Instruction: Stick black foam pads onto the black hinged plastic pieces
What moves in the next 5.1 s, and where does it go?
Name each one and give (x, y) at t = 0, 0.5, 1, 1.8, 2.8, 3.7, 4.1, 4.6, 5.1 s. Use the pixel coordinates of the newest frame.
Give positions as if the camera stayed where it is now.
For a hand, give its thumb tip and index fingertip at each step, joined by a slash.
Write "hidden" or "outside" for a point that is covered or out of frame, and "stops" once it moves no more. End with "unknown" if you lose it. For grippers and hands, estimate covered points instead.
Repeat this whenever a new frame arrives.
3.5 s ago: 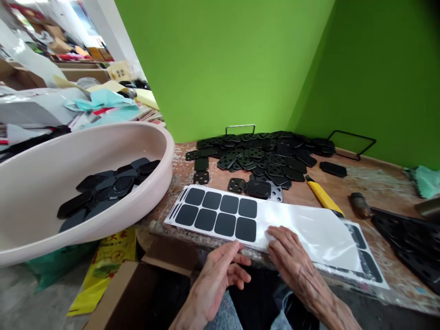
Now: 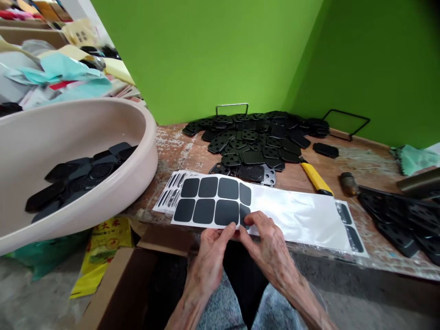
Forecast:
black hinged plastic piece: (252, 158) (252, 158) (252, 158) (252, 158) (247, 154) (254, 222) (241, 238) (230, 244) (225, 251)
black foam pad: (245, 215) (244, 216) (281, 209) (259, 190) (278, 224) (299, 249) (294, 267) (277, 284) (275, 301)
left hand: (237, 224)/(237, 226) (234, 227)/(238, 231) (236, 233)/(240, 260) (263, 190)/(263, 180) (244, 163)/(244, 149) (244, 223)/(252, 218) (232, 242)/(238, 229) (222, 250)/(226, 237) (211, 238)/(235, 246)
right hand: (244, 229)/(243, 228) (245, 227)/(242, 232) (287, 218)/(284, 217) (286, 203)/(279, 199) (293, 229)/(290, 237) (313, 259)/(307, 256) (312, 282)/(304, 276) (291, 289)/(289, 292) (290, 303)/(289, 303)

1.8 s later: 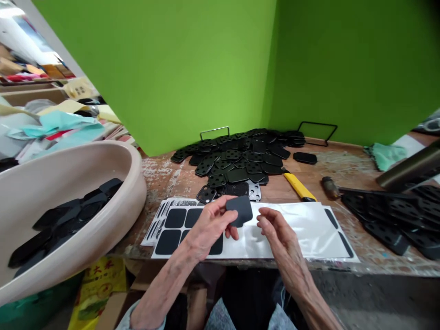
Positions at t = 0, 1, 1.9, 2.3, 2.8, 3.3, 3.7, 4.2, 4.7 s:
black hinged plastic piece: (237, 175) (231, 174) (240, 244) (228, 263) (219, 271) (214, 280) (218, 284) (219, 289) (222, 290)
black foam pad: (239, 210) (263, 242) (285, 267) (281, 288) (265, 312) outside outside outside outside
left hand: (241, 211)/(243, 199) (228, 184)/(228, 170) (227, 247)/(236, 240) (217, 269)/(224, 253) (208, 278)/(213, 264) (198, 267)/(222, 273) (201, 270)/(224, 275) (202, 276)/(227, 279) (205, 278)/(226, 281)
right hand: (265, 220)/(261, 216) (277, 245)/(278, 254) (300, 276)/(295, 273) (300, 302)/(294, 297) (280, 313)/(280, 317) outside outside/(276, 321) (253, 329)/outside (246, 327)/outside

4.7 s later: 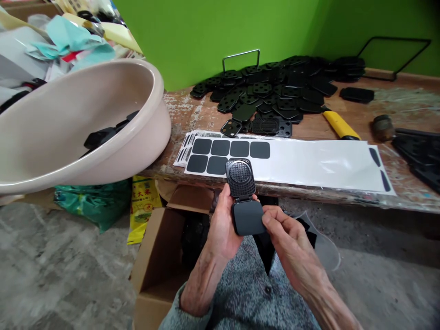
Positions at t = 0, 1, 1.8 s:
right hand: (268, 214)/(264, 225) (263, 215)/(262, 226) (258, 217)/(258, 225)

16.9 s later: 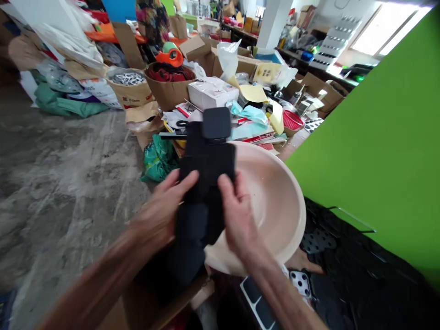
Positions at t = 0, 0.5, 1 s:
bunch of padded black plastic pieces: (203, 188) (146, 325) (184, 275)
left hand: (197, 177)/(195, 173) (148, 299)/(151, 302) (183, 273)/(181, 274)

